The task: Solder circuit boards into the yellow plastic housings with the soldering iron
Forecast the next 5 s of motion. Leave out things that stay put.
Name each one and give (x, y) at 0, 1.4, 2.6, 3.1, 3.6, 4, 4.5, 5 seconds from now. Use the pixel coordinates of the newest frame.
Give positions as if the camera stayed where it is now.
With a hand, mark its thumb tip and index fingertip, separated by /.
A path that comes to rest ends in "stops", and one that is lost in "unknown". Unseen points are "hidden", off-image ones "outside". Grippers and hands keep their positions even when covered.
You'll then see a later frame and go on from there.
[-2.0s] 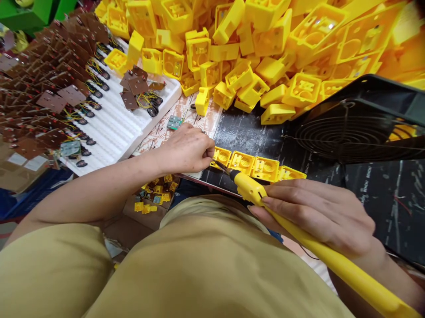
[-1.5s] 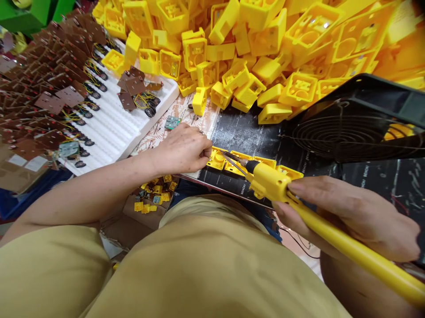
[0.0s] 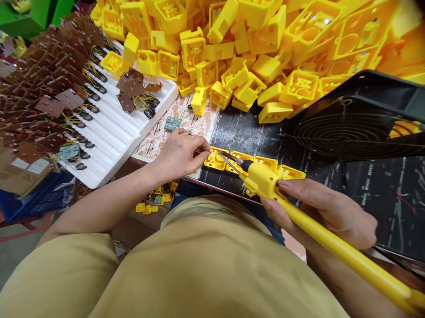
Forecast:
yellow soldering iron: (265, 181) hidden (294, 149) (352, 196) (286, 192) (272, 187) (299, 189) (325, 168)
yellow plastic housing: (239, 163) (239, 163) (230, 160) (233, 159) stops
yellow plastic housing: (266, 164) (266, 164) (259, 171) (267, 169) stops
yellow plastic housing: (291, 175) (291, 175) (279, 181) (297, 179) stops
green and brown wired circuit board: (172, 125) (172, 125) hidden (211, 164) (213, 163) stops
left hand: (207, 151)/(206, 154) (205, 148)/(203, 150) (217, 155)/(218, 157) (219, 153)/(220, 154) (223, 147)/(223, 148) (224, 148)/(223, 150) (224, 147)/(223, 150) (229, 150)/(228, 151)

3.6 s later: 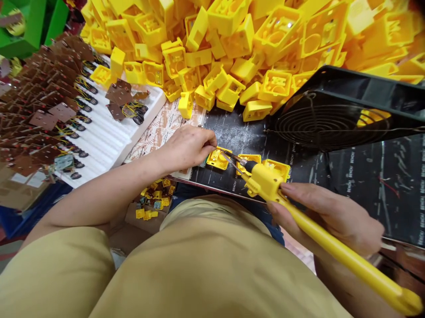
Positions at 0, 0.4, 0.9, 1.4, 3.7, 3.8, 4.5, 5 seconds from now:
yellow soldering iron: (268, 185) (255, 181) (278, 181) (293, 158) (313, 176) (329, 167) (270, 146) (261, 144)
yellow plastic housing: (250, 163) (250, 163) (250, 163) (250, 163) (250, 163) (250, 163) (240, 162) (235, 159)
yellow plastic housing: (277, 170) (277, 170) (277, 170) (277, 170) (277, 170) (277, 170) (258, 170) (250, 169)
green and brown wired circuit board: (203, 163) (202, 163) (203, 163) (203, 161) hidden hidden (171, 161) (171, 161)
left hand: (211, 147)/(211, 148) (212, 147)/(212, 150) (211, 147)/(212, 150) (214, 149)/(215, 151) (210, 158)/(207, 161) (209, 159)/(209, 160) (139, 107)/(135, 96) outside
right hand: (266, 201)/(276, 189) (255, 201)/(261, 198) (285, 202)/(281, 201) (271, 194)/(277, 161) (300, 207)/(325, 179) (300, 204)/(333, 166) (243, 173)/(244, 161) (236, 170)/(236, 157)

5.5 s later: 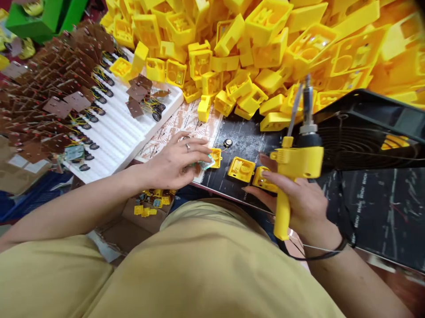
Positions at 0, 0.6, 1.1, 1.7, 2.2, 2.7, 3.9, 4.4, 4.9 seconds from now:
yellow soldering iron: (296, 164) (331, 188) (331, 195) (331, 203) (309, 213) (295, 212) (293, 209) (326, 200) (324, 165)
green and brown wired circuit board: (207, 163) (209, 164) hidden hidden hidden hidden hidden hidden (215, 177)
left hand: (196, 165)/(208, 163) (224, 149)/(224, 151) (230, 163)/(227, 164) (235, 166)/(237, 168) (233, 166)/(230, 171) (236, 164)/(229, 171) (235, 165)/(228, 170) (241, 165)/(234, 167) (202, 162)/(198, 162)
right hand: (251, 185)/(259, 176) (295, 221)/(307, 197) unknown

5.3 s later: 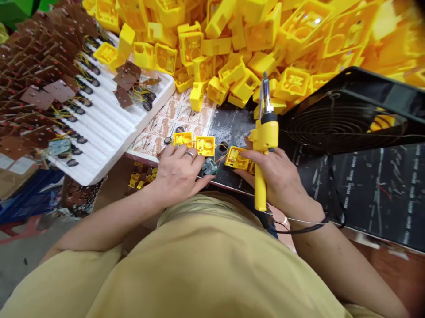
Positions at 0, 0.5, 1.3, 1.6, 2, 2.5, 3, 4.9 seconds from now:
yellow soldering iron: (265, 140) outside outside outside outside outside (269, 170) (318, 197)
yellow plastic housing: (252, 166) (267, 162) stops
green and brown wired circuit board: (209, 167) (226, 174) hidden hidden hidden (251, 192) (224, 182) (223, 178)
left hand: (211, 175)/(197, 164) (217, 177)/(211, 173) (278, 190)/(272, 188) (300, 199)/(299, 196) (318, 206)/(310, 203) (391, 225)/(331, 201) (226, 193)/(225, 194) (216, 172)/(214, 175)
right hand: (237, 169)/(240, 155) (402, 207)/(385, 186) outside (405, 182)/(423, 172) outside (330, 217)/(417, 236) (234, 199)/(235, 196) (322, 217)/(331, 180)

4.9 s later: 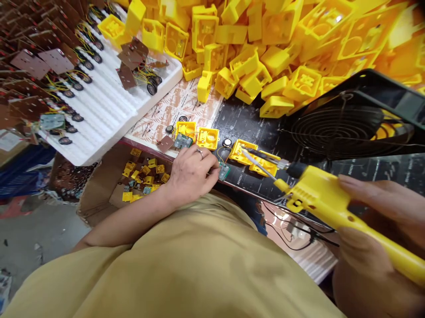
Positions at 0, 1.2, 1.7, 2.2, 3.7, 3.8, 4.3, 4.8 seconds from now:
yellow soldering iron: (321, 195) (265, 187) (301, 187) (340, 188) (310, 182) (311, 182) (290, 185) (306, 185)
left hand: (216, 165)/(214, 168) (215, 165)/(214, 167) (215, 165)/(213, 166) (216, 176)/(225, 172) (233, 142)/(231, 144) stops
right hand: (322, 216)/(339, 177) (284, 216)/(291, 193) unknown

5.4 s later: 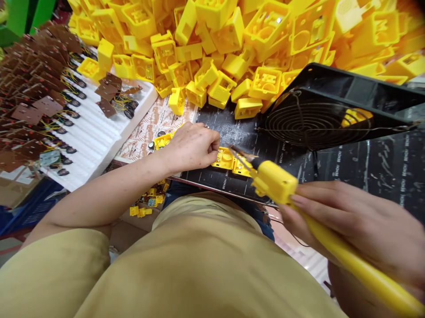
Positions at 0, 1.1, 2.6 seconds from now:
yellow soldering iron: (276, 184) (312, 168) (245, 139)
yellow plastic housing: (224, 158) (226, 158) (194, 154)
yellow plastic housing: (246, 165) (246, 165) (224, 159)
left hand: (211, 151)/(212, 152) (225, 171)/(232, 147) (189, 145)/(204, 151)
right hand: (273, 203)/(281, 204) (266, 198)/(271, 176) (221, 170)/(221, 156)

